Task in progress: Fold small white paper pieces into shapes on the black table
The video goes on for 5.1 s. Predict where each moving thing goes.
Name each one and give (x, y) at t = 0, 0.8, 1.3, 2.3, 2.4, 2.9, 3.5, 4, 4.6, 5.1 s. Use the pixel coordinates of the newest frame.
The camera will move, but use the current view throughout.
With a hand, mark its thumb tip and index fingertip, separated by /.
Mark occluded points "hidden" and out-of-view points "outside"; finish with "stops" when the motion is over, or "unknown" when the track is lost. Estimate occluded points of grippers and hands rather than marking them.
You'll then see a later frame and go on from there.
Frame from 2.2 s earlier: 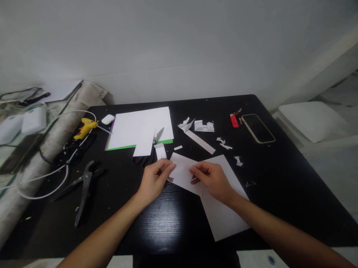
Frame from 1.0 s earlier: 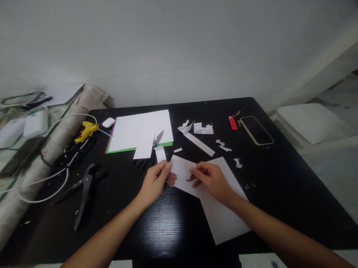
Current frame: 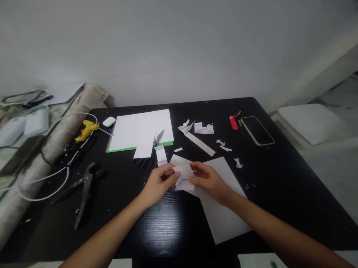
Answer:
small folded white paper piece: (184, 178) (185, 182) (186, 184) (181, 189) (182, 189) (183, 186) (183, 185) (185, 178) (185, 178) (180, 165)
left hand: (182, 173)/(177, 180) (181, 174)/(181, 170) (175, 174)/(186, 176) (184, 178)/(183, 173) (183, 177)/(182, 174) (182, 177)/(181, 174) (180, 174)/(180, 173) (179, 172)/(179, 166) (182, 182)/(183, 177) (182, 176)/(178, 177)
right hand: (187, 178)/(185, 169) (184, 179)/(187, 177) (187, 178)/(184, 171) (186, 180)/(184, 172) (186, 179)/(184, 171) (186, 178)/(185, 169) (199, 160)/(183, 171) (187, 174)/(187, 169) (188, 171)/(192, 170) (186, 179)/(183, 172)

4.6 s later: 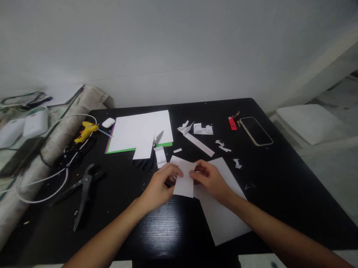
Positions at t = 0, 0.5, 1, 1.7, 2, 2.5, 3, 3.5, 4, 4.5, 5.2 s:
small folded white paper piece: (185, 179) (179, 165) (180, 175) (182, 172) (183, 172) (181, 172) (179, 179) (186, 185) (181, 173) (182, 174) (189, 185)
left hand: (181, 183)/(183, 178) (181, 176)/(177, 178) (184, 181)/(184, 185) (175, 167)/(174, 176) (176, 168)/(176, 176) (177, 171)/(175, 177) (178, 176)/(178, 173) (185, 182)/(187, 177) (174, 167)/(173, 168) (168, 166)/(170, 167) (179, 179)/(181, 172)
right hand: (187, 172)/(192, 170) (185, 179)/(182, 173) (185, 176)/(185, 176) (189, 167)/(189, 174) (190, 165)/(186, 171) (189, 166)/(184, 171) (187, 193)/(182, 161) (182, 206)/(178, 165) (188, 168)/(188, 167) (191, 172)/(186, 171) (185, 174)/(181, 192)

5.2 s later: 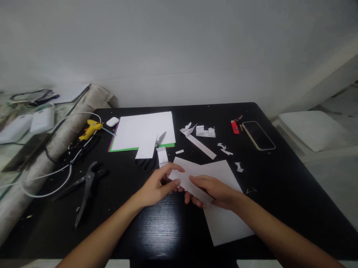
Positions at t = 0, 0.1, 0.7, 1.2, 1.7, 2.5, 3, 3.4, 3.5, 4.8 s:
small folded white paper piece: (190, 186) (191, 184) (186, 188) (186, 182) (187, 188) (190, 201) (191, 203) (192, 203) (192, 203) (196, 207)
left hand: (180, 180)/(183, 174) (182, 178)/(180, 165) (187, 190)/(180, 159) (177, 171)/(177, 163) (182, 172)/(176, 182) (186, 181)/(180, 190) (188, 183)/(183, 188) (188, 183)/(183, 178) (186, 182)/(185, 173) (185, 184)/(187, 180)
right hand: (187, 175)/(182, 193) (188, 172)/(185, 194) (183, 187)/(177, 196) (184, 180)/(179, 183) (181, 187)/(182, 186) (187, 177)/(186, 183) (186, 180)/(187, 177) (186, 180)/(187, 175) (187, 179)/(187, 173) (186, 184)/(188, 176)

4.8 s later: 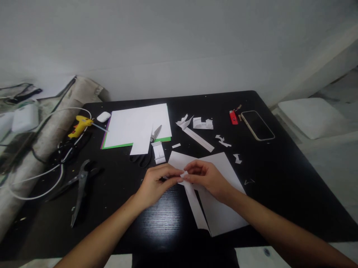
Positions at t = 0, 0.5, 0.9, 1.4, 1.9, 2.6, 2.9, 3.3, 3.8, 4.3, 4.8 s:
small folded white paper piece: (193, 201) (192, 202) (192, 202) (192, 202) (192, 204) (192, 197) (183, 183) (180, 177) (177, 176) (179, 183) (175, 197)
left hand: (182, 179)/(184, 174) (182, 180)/(185, 175) (182, 179)/(184, 174) (183, 179)/(184, 176) (182, 177)/(179, 186) (183, 173)/(181, 181) (172, 162)/(169, 172) (181, 169)/(177, 173) (177, 176)/(176, 178) (184, 182)/(178, 188) (183, 172)/(180, 180)
right hand: (183, 179)/(185, 171) (183, 179)/(184, 171) (183, 179)/(184, 170) (183, 179)/(184, 170) (180, 180)/(182, 173) (179, 179)/(180, 187) (180, 178)/(181, 184) (179, 176)/(183, 181) (185, 169)/(186, 170) (185, 169)/(191, 163) (180, 181)/(186, 173)

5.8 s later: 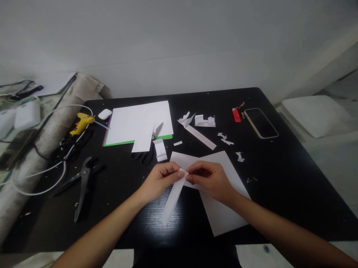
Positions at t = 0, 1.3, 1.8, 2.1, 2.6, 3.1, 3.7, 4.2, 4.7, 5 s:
small folded white paper piece: (174, 197) (172, 200) (174, 198) (173, 192) (174, 194) (176, 190) (178, 185) stops
right hand: (184, 179)/(187, 174) (184, 179)/(186, 174) (184, 177)/(186, 174) (186, 169)/(188, 168) (184, 171)/(187, 174) (182, 174)/(188, 179) stops

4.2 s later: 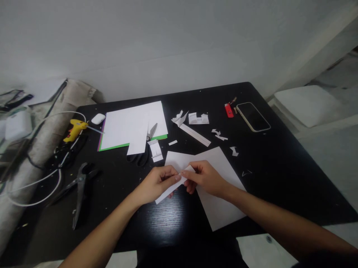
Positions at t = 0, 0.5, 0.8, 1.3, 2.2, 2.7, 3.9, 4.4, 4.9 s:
small folded white paper piece: (175, 185) (173, 185) (173, 185) (172, 186) (171, 186) (171, 189) (174, 167) (175, 172) (181, 177)
left hand: (181, 176)/(179, 184) (181, 174)/(178, 184) (181, 174)/(179, 183) (181, 175)/(180, 182) (180, 176)/(176, 182) (181, 179)/(178, 185) (173, 164)/(167, 170) (173, 166)/(167, 171) (177, 167)/(172, 171)
right hand: (177, 174)/(185, 179) (177, 174)/(185, 180) (177, 174)/(185, 180) (176, 175)/(184, 180) (181, 165)/(187, 175) (178, 175)/(183, 179) (184, 160)/(188, 165) (181, 165)/(185, 173) (178, 171)/(179, 180)

